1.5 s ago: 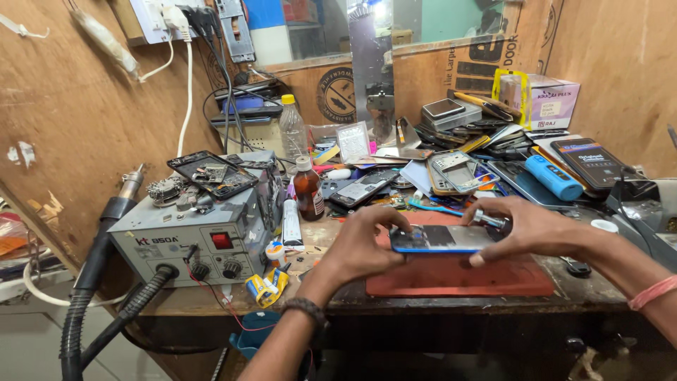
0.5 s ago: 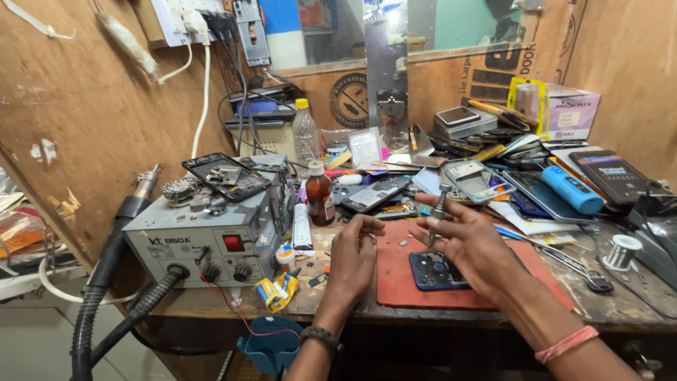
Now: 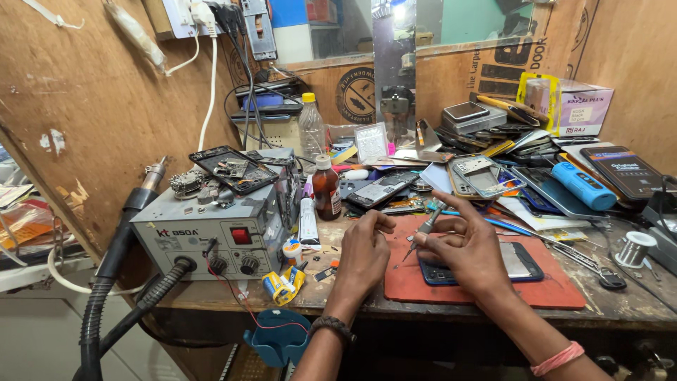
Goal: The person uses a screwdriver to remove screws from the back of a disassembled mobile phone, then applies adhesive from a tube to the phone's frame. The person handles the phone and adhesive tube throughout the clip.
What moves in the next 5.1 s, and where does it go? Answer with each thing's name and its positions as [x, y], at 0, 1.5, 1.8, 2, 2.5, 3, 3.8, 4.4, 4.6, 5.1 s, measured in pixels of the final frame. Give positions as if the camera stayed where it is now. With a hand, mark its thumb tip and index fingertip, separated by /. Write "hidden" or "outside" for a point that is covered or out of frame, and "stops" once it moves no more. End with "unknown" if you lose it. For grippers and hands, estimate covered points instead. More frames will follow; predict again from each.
silver precision screwdriver: [425, 229] [483, 236] [485, 235] [485, 236] [485, 235] [485, 236] [485, 236] [488, 234] [488, 234] [471, 227]
left hand: [374, 234]/[387, 226] [439, 279]/[446, 249] stops
right hand: [423, 237]/[436, 194] [487, 235]/[492, 196] [486, 235]/[492, 198] [485, 234]/[492, 198] [484, 233]/[493, 198] [483, 235]/[492, 198] [485, 237]/[491, 198] [484, 237]/[490, 196] [482, 239]/[488, 194] [461, 244]/[461, 186]

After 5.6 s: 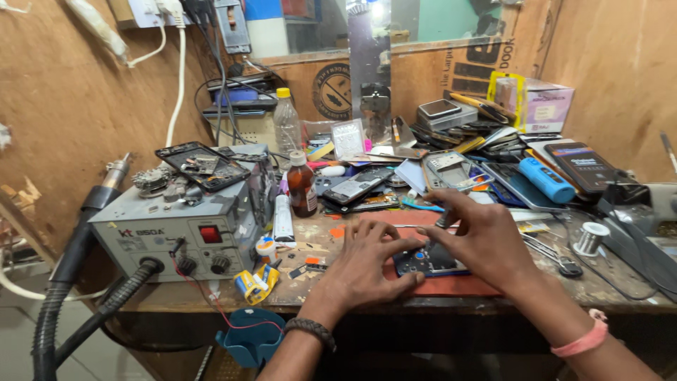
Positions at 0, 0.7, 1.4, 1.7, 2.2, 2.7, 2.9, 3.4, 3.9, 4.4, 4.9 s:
silver precision screwdriver: [443, 222] [433, 224] [436, 222] [440, 220] [517, 181] [426, 215] [432, 212] stops
left hand: [420, 281]/[417, 245] [421, 280]/[419, 244] [421, 278]/[421, 242] [421, 282]/[416, 243] [398, 242]/[391, 207] [356, 235]/[363, 231] [349, 232]/[355, 230] [347, 223]/[356, 225] [309, 267]/[320, 254] [319, 263]/[328, 263] [320, 260]/[325, 257]
right hand: [425, 232]/[426, 192] [424, 219]/[418, 177] [424, 228]/[418, 189] [433, 227]/[423, 180] [496, 189]/[518, 165] [432, 228]/[418, 208] [439, 213]/[432, 195] [452, 273]/[443, 232] [453, 277]/[444, 234] [447, 274]/[446, 238] [448, 272]/[445, 239]

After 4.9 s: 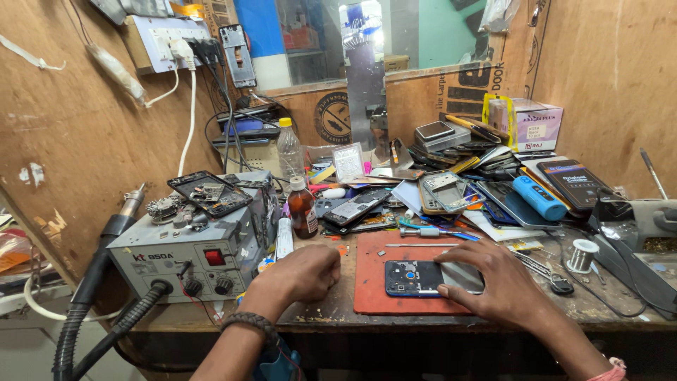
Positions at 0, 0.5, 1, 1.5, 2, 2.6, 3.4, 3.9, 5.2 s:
small black camera lens cover: [324, 283] [328, 282] [335, 274] [392, 254] [402, 250] [404, 249] [395, 247] [397, 252] [402, 249]
left hand: [320, 278]/[325, 276] [315, 284]/[314, 275] [321, 282]/[320, 271] [383, 269]/[384, 240] [391, 258]/[392, 245] [391, 256]/[388, 243] [393, 261]/[393, 231] [385, 249]/[387, 233] [393, 260]/[391, 253]
right hand: [442, 290]/[440, 257] [439, 286]/[440, 257] [441, 286]/[439, 257] [439, 285]/[440, 256] [440, 285]/[439, 257] [434, 265]/[433, 250] [406, 259]/[405, 240] [410, 257]/[404, 235] [419, 256]/[417, 231]

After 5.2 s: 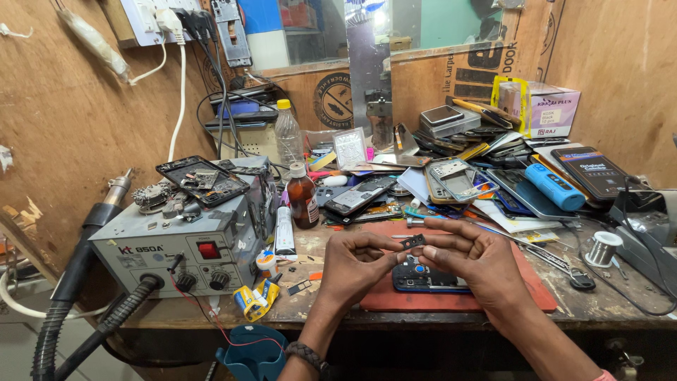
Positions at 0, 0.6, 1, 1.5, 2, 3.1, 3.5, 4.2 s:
small black camera lens cover: [413, 242] [413, 241] [411, 247] [412, 262] [416, 263] [412, 268] [408, 281] [407, 283]
left hand: [402, 254]/[399, 247] [404, 255]/[399, 249] [402, 255]/[400, 246] [390, 255]/[398, 251] [407, 270]/[409, 257] [397, 262]/[402, 260] [388, 254]/[399, 252] [390, 260]/[402, 257]
right hand: [430, 251]/[427, 223] [428, 251]/[420, 226] [427, 254]/[415, 234] [426, 271]/[426, 254] [429, 260]/[423, 234] [421, 276]/[418, 250] [418, 291]/[421, 271] [418, 283]/[413, 270]

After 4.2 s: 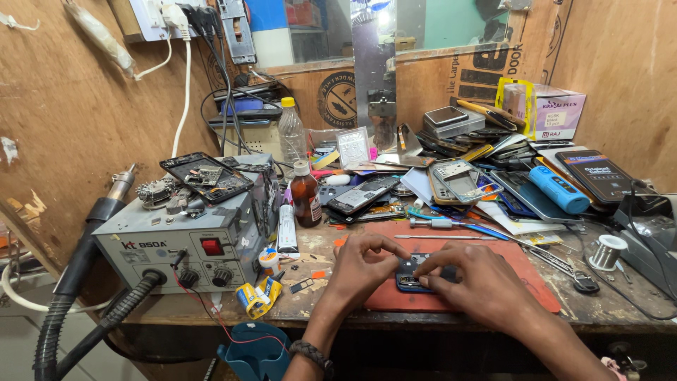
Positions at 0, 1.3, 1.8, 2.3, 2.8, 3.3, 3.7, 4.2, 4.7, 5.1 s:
left hand: [393, 258]/[405, 255] [408, 274]/[411, 263] [414, 283]/[411, 277] [420, 279]/[410, 272] [367, 215]/[364, 214] [344, 168]/[347, 161] [336, 171]/[340, 170] [344, 180]/[338, 172] [385, 202]/[358, 189] [375, 183]/[347, 174]
right hand: [422, 282]/[417, 268] [426, 283]/[440, 277] [438, 280]/[442, 275] [455, 246]/[469, 255] [481, 236]/[495, 264] [481, 236]/[491, 256] stops

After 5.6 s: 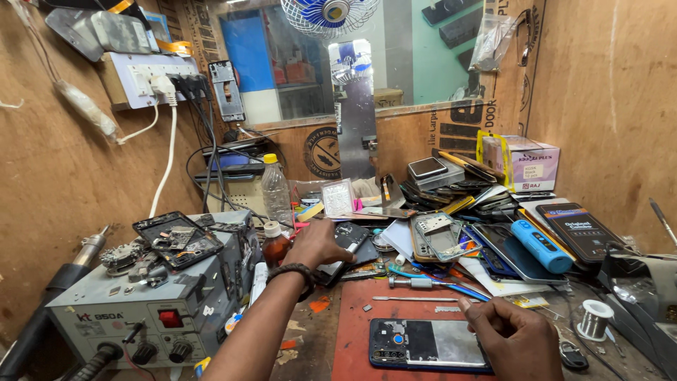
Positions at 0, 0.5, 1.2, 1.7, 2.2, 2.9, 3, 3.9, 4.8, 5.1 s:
dark blue phone back cover: [362, 254] [362, 254] [338, 259] [353, 253] [457, 278] [459, 287] [457, 284] [492, 278] [508, 271] [440, 299]
black and grey phone chassis: [341, 252] [343, 253] [331, 270] stops
left hand: [350, 262]/[329, 240] [334, 282]/[336, 275] [347, 261]/[328, 263] [345, 233]/[331, 244] [448, 334]/[440, 335] [416, 314]/[415, 307] [413, 309]/[411, 301] [348, 307]/[349, 299] [257, 337]/[252, 330] [251, 364]/[250, 345]
right hand: [463, 302]/[474, 322] [465, 306]/[477, 326] [466, 309]/[474, 327] [465, 310]/[473, 325] [494, 294]/[473, 303] [480, 309]/[468, 300] [481, 312]/[474, 295] [515, 293]/[511, 288] [507, 292]/[506, 291] [458, 319]/[467, 310]

